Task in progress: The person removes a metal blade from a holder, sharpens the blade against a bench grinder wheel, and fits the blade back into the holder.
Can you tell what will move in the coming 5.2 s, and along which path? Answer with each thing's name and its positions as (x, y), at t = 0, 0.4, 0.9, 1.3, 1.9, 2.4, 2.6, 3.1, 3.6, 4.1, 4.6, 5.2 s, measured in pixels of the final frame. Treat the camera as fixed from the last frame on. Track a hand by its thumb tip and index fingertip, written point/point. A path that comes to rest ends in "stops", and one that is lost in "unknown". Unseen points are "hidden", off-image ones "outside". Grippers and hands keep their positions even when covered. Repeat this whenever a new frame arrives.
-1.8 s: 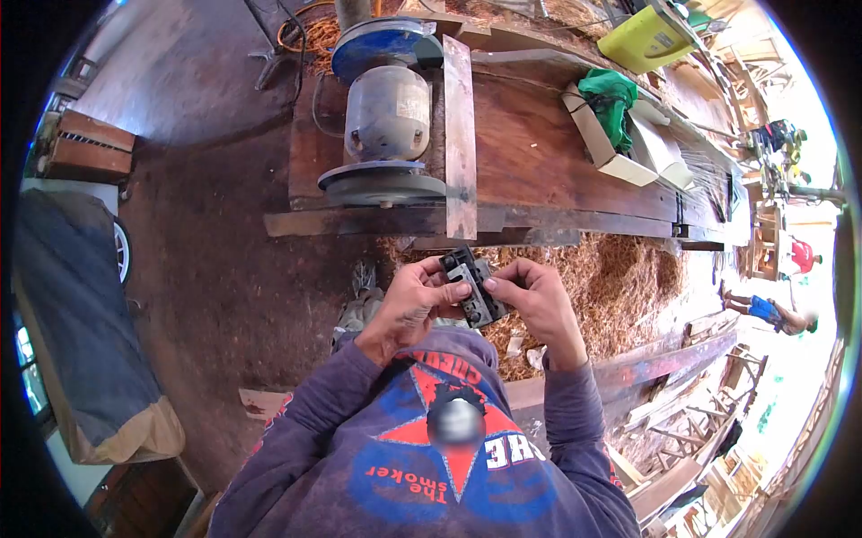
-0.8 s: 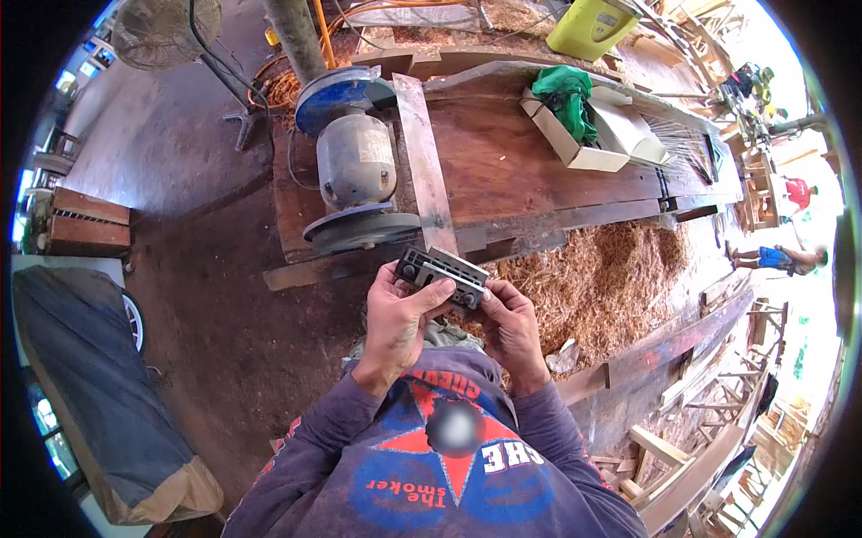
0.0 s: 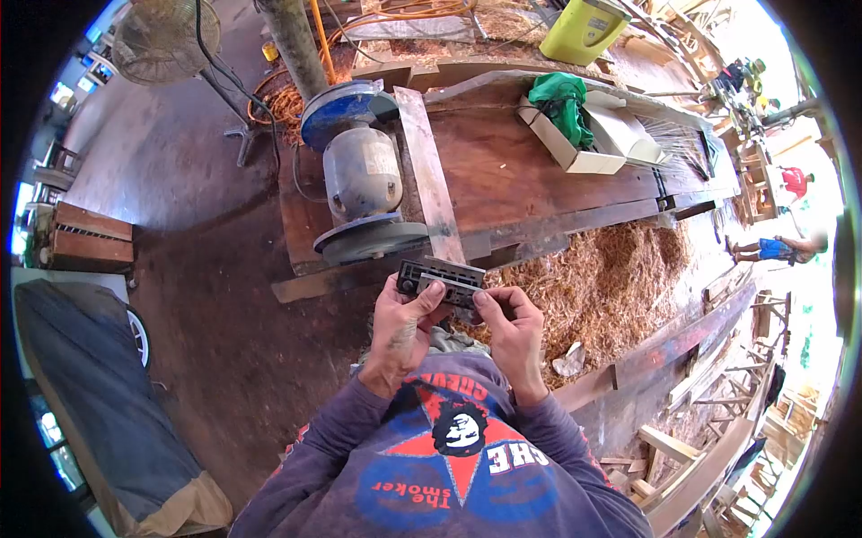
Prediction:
black and silver blade holder with blade: (442, 284) (438, 278) (448, 279) (444, 285) (446, 274) (459, 305) (455, 306) (454, 315) (461, 316) (445, 343) (443, 347) (455, 352)
left hand: (436, 282)/(431, 271) (437, 278)/(423, 263) (444, 282)/(429, 260) (446, 291)/(425, 266) (437, 282)/(430, 261) (451, 318)/(442, 286) (442, 319)/(438, 289) (443, 325)/(449, 299) (444, 319)/(453, 295) (443, 356)/(445, 307) (434, 359)/(453, 289) (446, 347)/(449, 320)
right hand: (480, 296)/(479, 296) (483, 288)/(480, 286) (496, 282)/(487, 279) (479, 306)/(488, 285) (475, 304)/(462, 285) (487, 305)/(463, 324) (488, 314)/(455, 316) (482, 323)/(485, 344) (487, 332)/(471, 332) (469, 363)/(466, 372) (471, 377)/(474, 370) (477, 323)/(468, 327)

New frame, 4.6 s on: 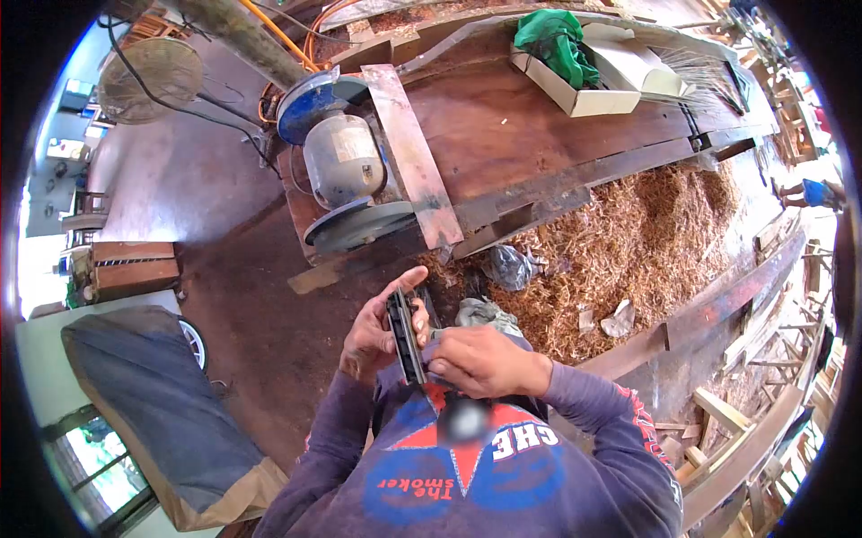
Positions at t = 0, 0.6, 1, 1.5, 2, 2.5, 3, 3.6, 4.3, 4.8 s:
black and silver blade holder with blade: (405, 338) (432, 340) (435, 348) (435, 345) (398, 349) (371, 307) (370, 256) (374, 252) (378, 248) (385, 243)
left hand: (388, 353)/(422, 272) (416, 336)/(428, 304) (413, 341)/(429, 314) (416, 339)/(421, 321) (378, 333)/(404, 327) (331, 296)/(370, 302) (365, 267)/(363, 262) (365, 258)/(358, 259) (362, 252)/(357, 254) (368, 248)/(364, 252)
right hand: (436, 369)/(444, 360) (451, 307)/(445, 311) (448, 319)/(442, 308) (440, 307)/(446, 325) (417, 318)/(415, 309) (389, 296)/(394, 284) (381, 257)/(397, 244) (383, 249)/(398, 243) (384, 246)/(400, 239) (391, 243)/(407, 236)

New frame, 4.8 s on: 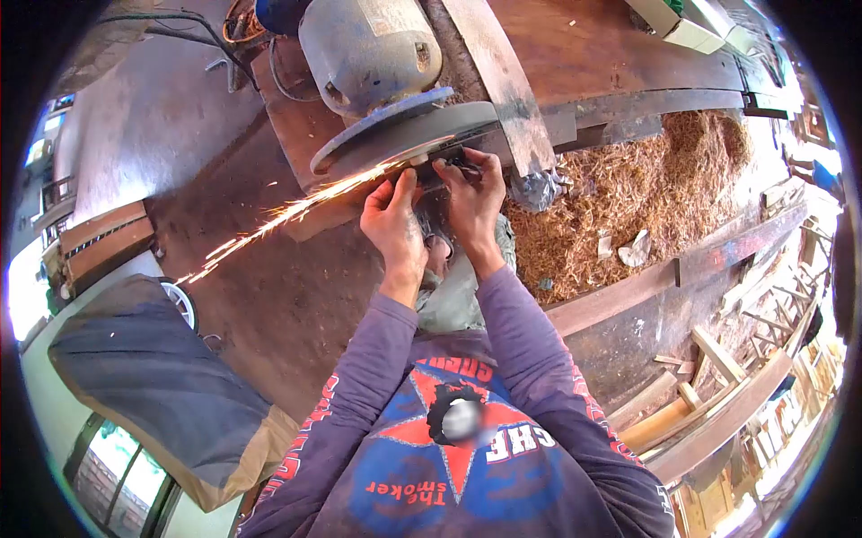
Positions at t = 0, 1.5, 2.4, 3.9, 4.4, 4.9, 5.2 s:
left hand: (406, 172)/(398, 177) (397, 177)/(394, 177) (419, 169)/(412, 170) (417, 169)/(411, 171) (403, 175)/(399, 176) (413, 171)/(407, 169) (423, 167)/(413, 173)

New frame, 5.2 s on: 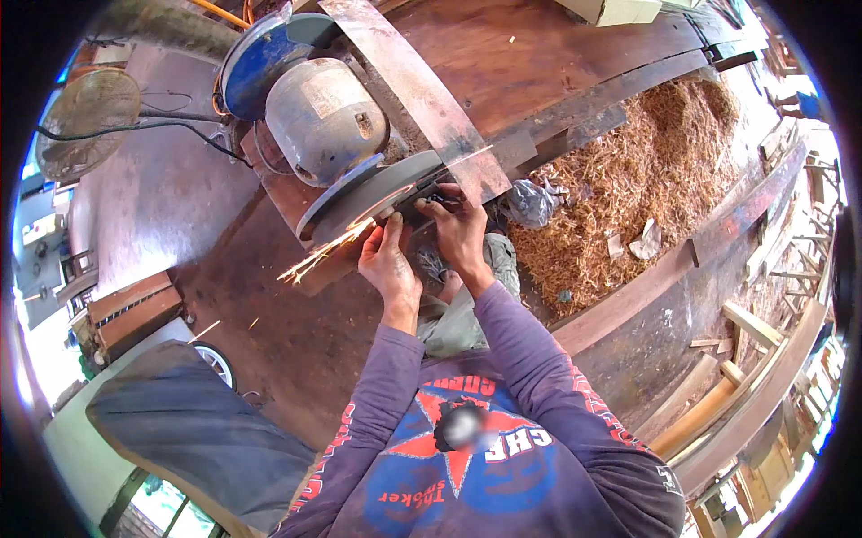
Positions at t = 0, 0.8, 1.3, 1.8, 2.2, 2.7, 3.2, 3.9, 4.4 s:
black and silver blade holder with blade: (411, 202) (441, 224) (455, 319) (445, 330) (440, 339) (433, 340) (448, 341) (381, 247) (371, 232)
left hand: (396, 216)/(389, 223) (433, 240)/(423, 233) (436, 345)/(398, 327) (432, 363)/(388, 346) (425, 369)/(382, 358) (419, 373)/(376, 358) (434, 375)/(393, 362) (359, 272)/(356, 267) (344, 257)/(345, 247)
right hand: (426, 203)/(436, 189) (468, 226)/(481, 209) (486, 301)/(509, 290) (471, 307)/(491, 293) (462, 318)/(484, 297) (462, 320)/(484, 305) (475, 332)/(495, 300) (414, 246)/(423, 222) (402, 229)/(412, 210)

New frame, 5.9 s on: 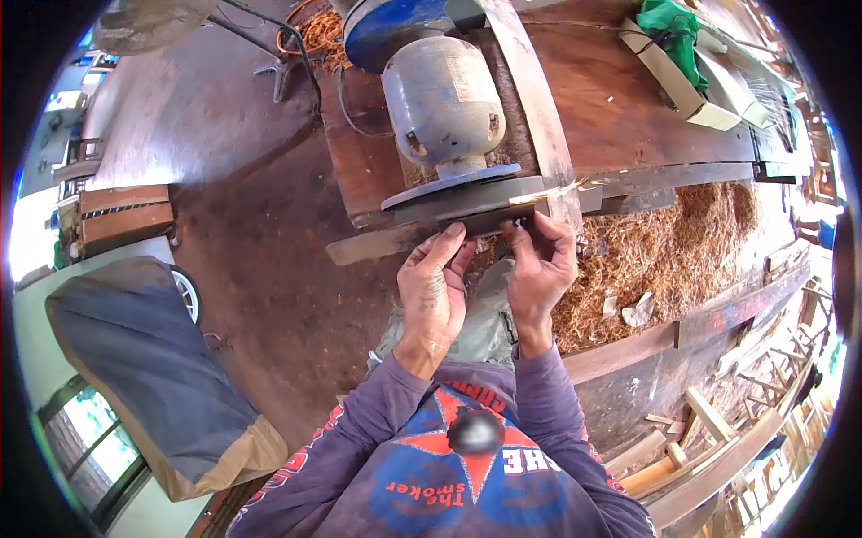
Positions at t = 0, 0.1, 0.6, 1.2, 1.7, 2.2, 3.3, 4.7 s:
black and silver blade holder with blade: (486, 218) (484, 218) (496, 215) (507, 212) (499, 213) (486, 217) (498, 214) (476, 221)
left hand: (450, 231)/(446, 234) (448, 233)/(447, 225) (461, 230)/(462, 222) (476, 225)/(470, 226) (467, 228)/(462, 226) (452, 232)/(448, 220) (464, 229)/(461, 217) (436, 234)/(435, 225)
right hand: (513, 230)/(531, 218) (512, 229)/(531, 220) (523, 227)/(541, 216) (531, 225)/(545, 219) (525, 226)/(540, 221) (514, 228)/(529, 226) (525, 225)/(537, 221) (499, 230)/(516, 228)

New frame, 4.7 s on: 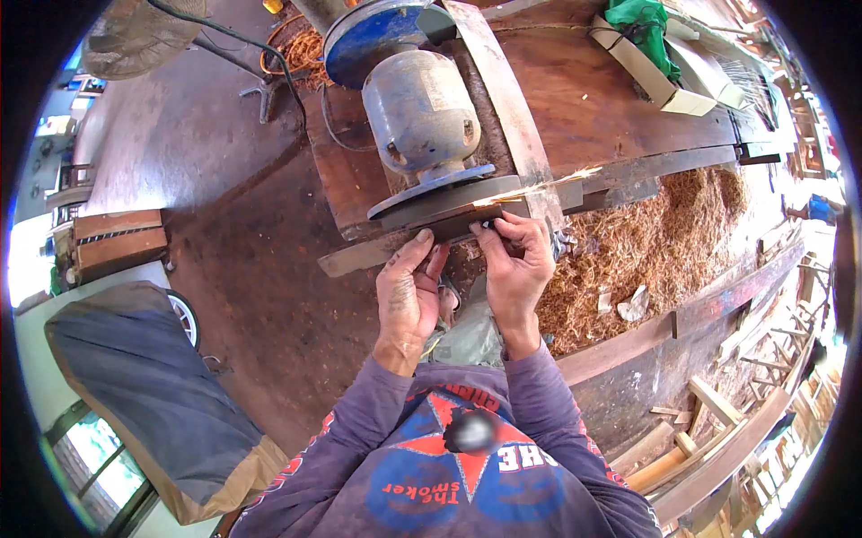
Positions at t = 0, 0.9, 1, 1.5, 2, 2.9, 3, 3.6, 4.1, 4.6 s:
black and silver blade holder with blade: (457, 222) (478, 215) (474, 216) (453, 223) (433, 339) (441, 338) (443, 339) (450, 335) (447, 332) (463, 332)
left hand: (420, 237)/(419, 229) (443, 233)/(442, 222) (439, 230)/(438, 229) (420, 236)/(419, 232) (396, 361)/(373, 336) (413, 373)/(384, 350) (414, 379)/(385, 354) (422, 371)/(392, 347) (417, 365)/(378, 327) (442, 372)/(406, 332)
right hand: (480, 229)/(496, 226) (504, 225)/(514, 220) (500, 225)/(511, 221) (480, 229)/(495, 227) (460, 330)/(478, 341) (466, 327)/(484, 336) (467, 328)/(485, 336) (473, 320)/(492, 333) (469, 323)/(497, 327) (488, 326)/(508, 334)

